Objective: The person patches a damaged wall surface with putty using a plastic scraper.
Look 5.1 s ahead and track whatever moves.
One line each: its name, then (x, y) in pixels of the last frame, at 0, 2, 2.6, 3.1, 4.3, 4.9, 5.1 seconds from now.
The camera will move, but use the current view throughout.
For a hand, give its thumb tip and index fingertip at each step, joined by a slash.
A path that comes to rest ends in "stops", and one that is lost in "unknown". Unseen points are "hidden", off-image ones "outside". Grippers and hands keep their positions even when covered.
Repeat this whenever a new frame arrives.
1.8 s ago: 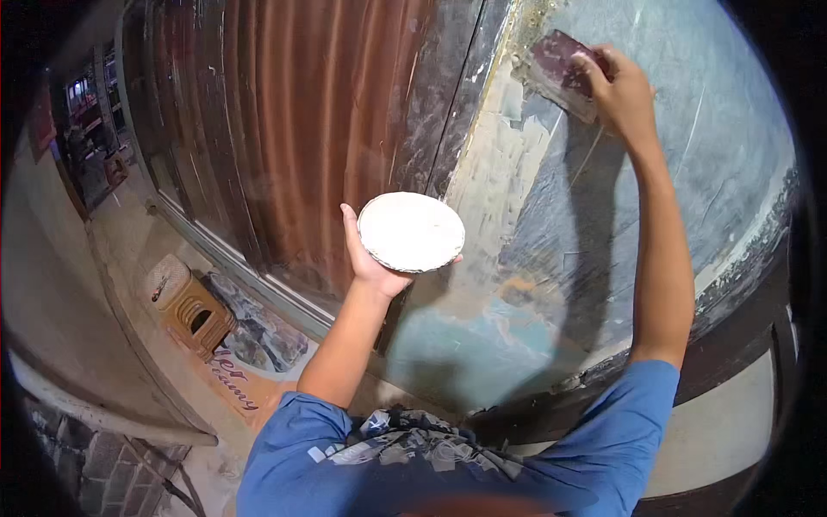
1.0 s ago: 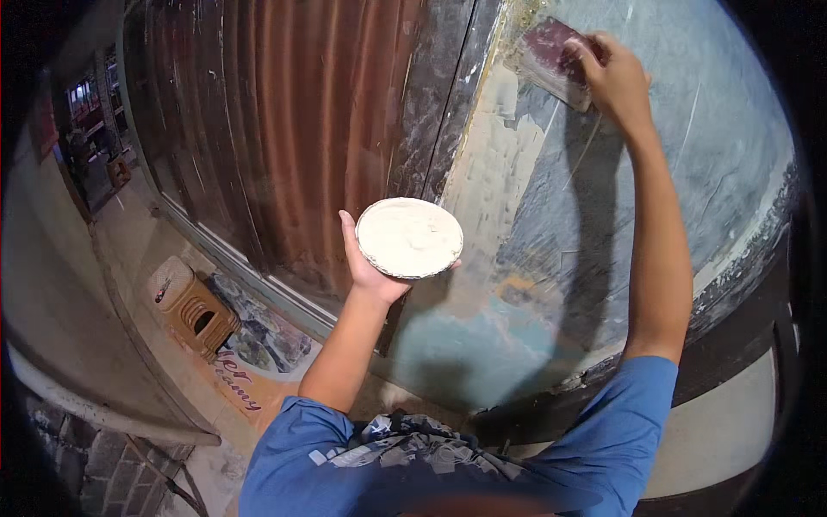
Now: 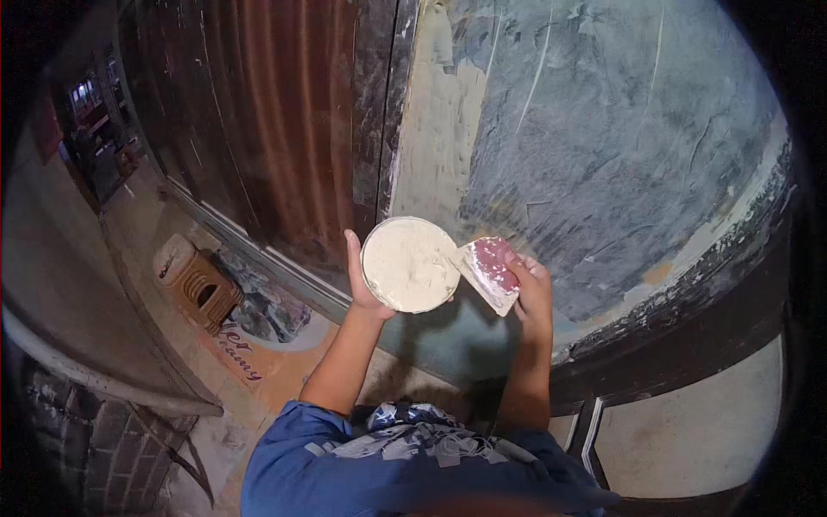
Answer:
round tub of white putty: (410, 265) (379, 261) (347, 256) (342, 254) stops
maroon plastic scraper: (488, 273) (562, 173) (512, 29) (506, 23) (510, 16) (520, 6) (517, 18)
left hand: (343, 232)/(412, 221) (311, 251)/(369, 224) (285, 247)/(338, 222) (279, 244)/(332, 218) stops
right hand: (510, 255)/(504, 253) (581, 179)/(578, 166) (535, 7)/(538, 0) outside outside outside outside

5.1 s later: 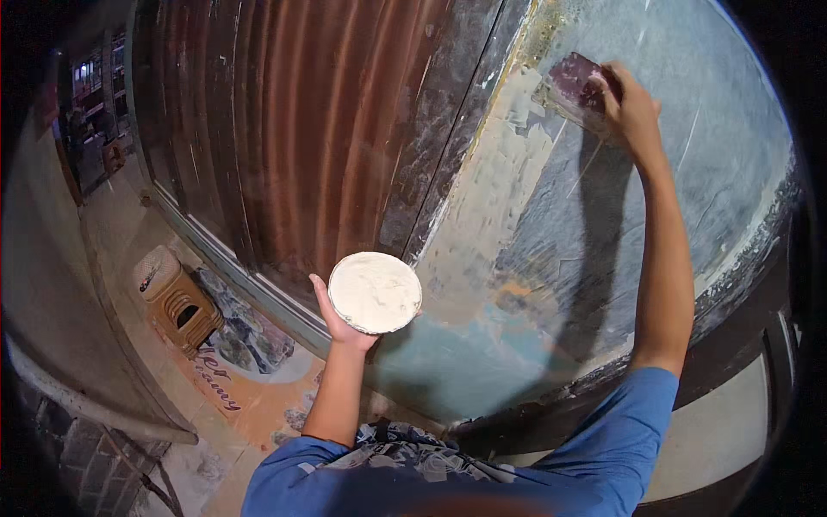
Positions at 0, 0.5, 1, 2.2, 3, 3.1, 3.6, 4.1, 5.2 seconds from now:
round tub of white putty: (375, 293) (380, 294) (374, 299) (369, 309) (377, 315) (380, 316) (433, 306) (465, 320) (437, 272)
maroon plastic scraper: (579, 90) (595, 78) (586, 88) (564, 92) (568, 103) (578, 92) (522, 268) (548, 285) (558, 141)
left hand: (309, 277)/(364, 257) (313, 277)/(369, 256) (310, 281)/(366, 260) (303, 294)/(358, 270) (310, 303)/(360, 278) (313, 303)/(365, 277) (355, 282)/(426, 259) (387, 292)/(462, 270) (364, 246)/(430, 228)
right hand: (597, 76)/(600, 67) (612, 66)/(617, 60) (610, 77)/(609, 68) (590, 77)/(593, 64) (594, 84)/(595, 73) (600, 77)/(603, 68) (537, 240)/(535, 241) (562, 261)/(556, 264) (583, 130)/(587, 126)

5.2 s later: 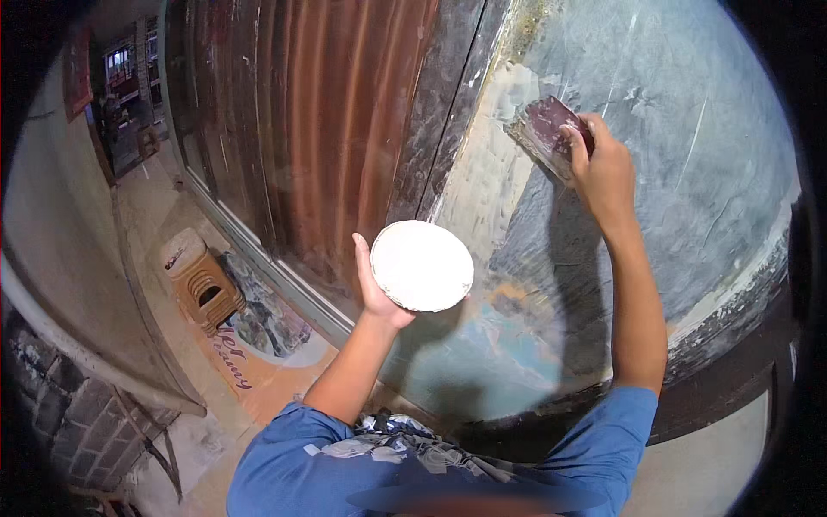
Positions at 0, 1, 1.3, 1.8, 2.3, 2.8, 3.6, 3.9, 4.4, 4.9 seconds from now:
round tub of white putty: (421, 266) (410, 258) (409, 256) (408, 256) (407, 256) (405, 260) (421, 300) (428, 322) (442, 340) (447, 344)
maroon plastic scraper: (547, 137) (546, 143) (543, 136) (548, 132) (560, 116) (543, 138) (491, 311) (497, 334) (504, 363) (509, 361)
right hand: (572, 125)/(579, 121) (572, 129)/(578, 123) (570, 126)/(576, 119) (571, 124)/(580, 119) (580, 108)/(587, 105) (568, 125)/(573, 118) (513, 301)/(513, 293) (521, 324)/(522, 317) (526, 351)/(525, 343) (534, 350)/(532, 342)

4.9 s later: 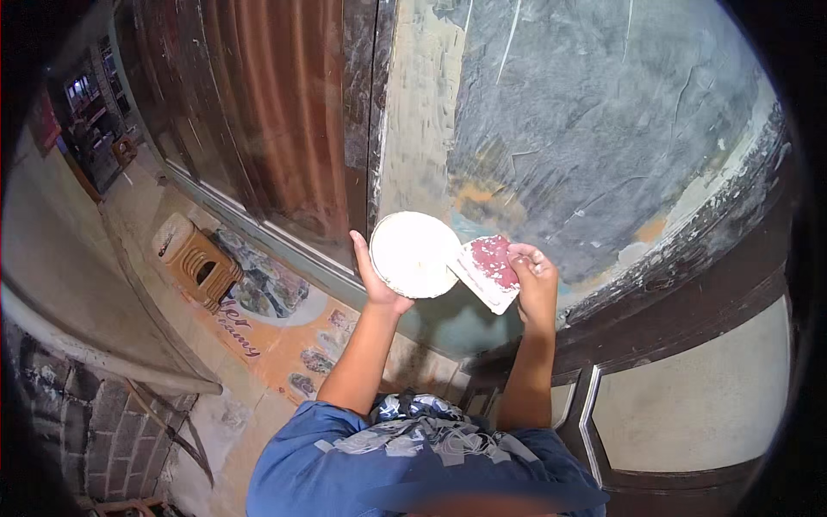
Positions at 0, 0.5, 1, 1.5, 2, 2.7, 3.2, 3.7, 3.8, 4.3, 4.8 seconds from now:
round tub of white putty: (415, 256) (415, 255) (420, 252) (374, 220) (354, 215) (343, 214) (342, 215) (340, 216) stops
maroon plastic scraper: (487, 270) (493, 268) (527, 248) (546, 69) (485, 14) (479, 6) (497, 2) (495, 6) (495, 7) (498, 16) outside
left hand: (350, 233)/(412, 216) (351, 234)/(411, 217) (355, 228)/(418, 211) (310, 206)/(370, 183) (294, 203)/(349, 180) (285, 203)/(339, 179) stops
right hand: (511, 255)/(509, 247) (518, 254)/(517, 246) (529, 248)/(506, 234) (585, 62)/(585, 57) outside outside outside outside unknown

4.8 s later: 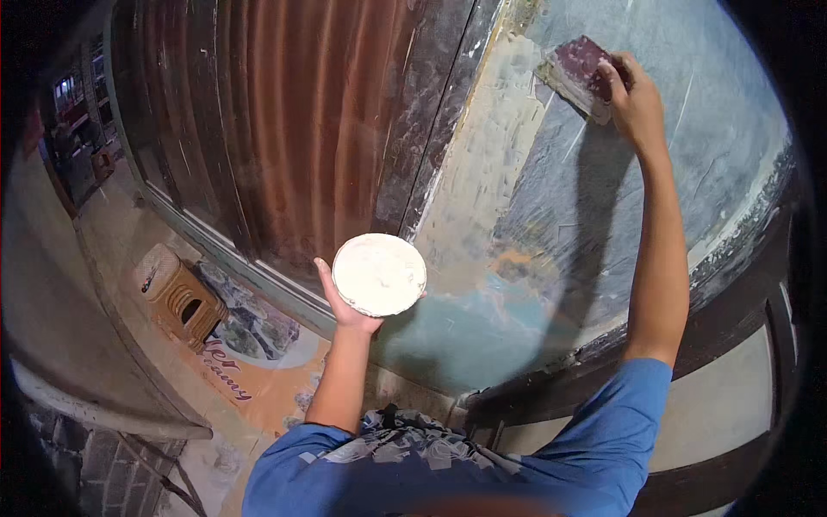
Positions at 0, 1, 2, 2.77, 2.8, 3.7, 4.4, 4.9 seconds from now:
round tub of white putty: (380, 278) (379, 277) (379, 275) (404, 271) (409, 270) (432, 275) (456, 295) (471, 307)
maroon plastic scraper: (578, 78) (565, 84) (564, 77) (520, 180) (514, 199) (510, 270) (507, 302) (525, 314)
right hand: (602, 66)/(604, 58) (587, 66)/(592, 58) (587, 60)/(590, 50) (566, 144)/(557, 147) (550, 167)/(541, 171) (534, 265)/(529, 249) (523, 287)/(515, 272) (543, 299)/(534, 286)

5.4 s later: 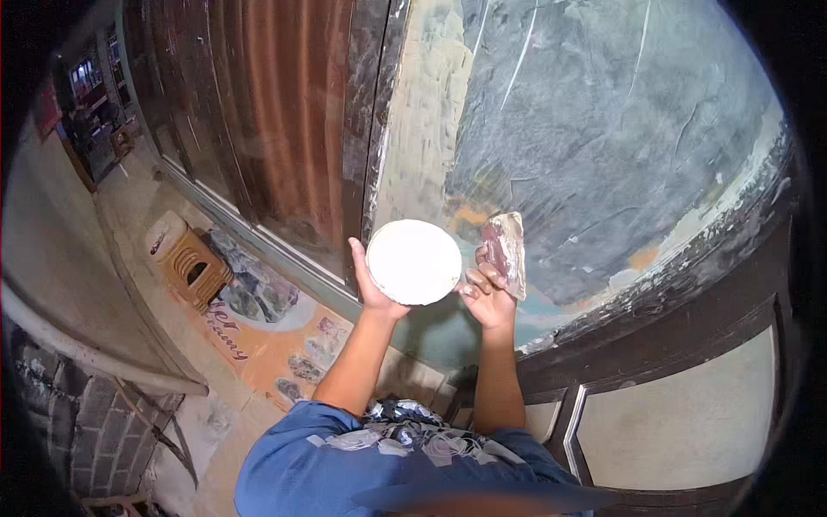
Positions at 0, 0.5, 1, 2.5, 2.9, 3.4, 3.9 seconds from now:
round tub of white putty: (413, 262) (367, 245) (359, 241) (352, 243) (357, 234) (360, 234) (371, 235)
maroon plastic scraper: (505, 252) (543, 79) (517, 15) (512, 12) (445, 127) (436, 202) (466, 118)
left hand: (349, 241)/(408, 226) (305, 234)/(361, 211) (299, 232)/(347, 208) (294, 233)/(343, 210) (291, 224)/(346, 199) (293, 218)/(356, 192) (304, 217)/(369, 195)
right hand: (503, 259)/(485, 248) (578, 71)/(578, 64) outside outside (464, 87)/(458, 94) (439, 168)/(442, 179) (492, 83)/(484, 92)

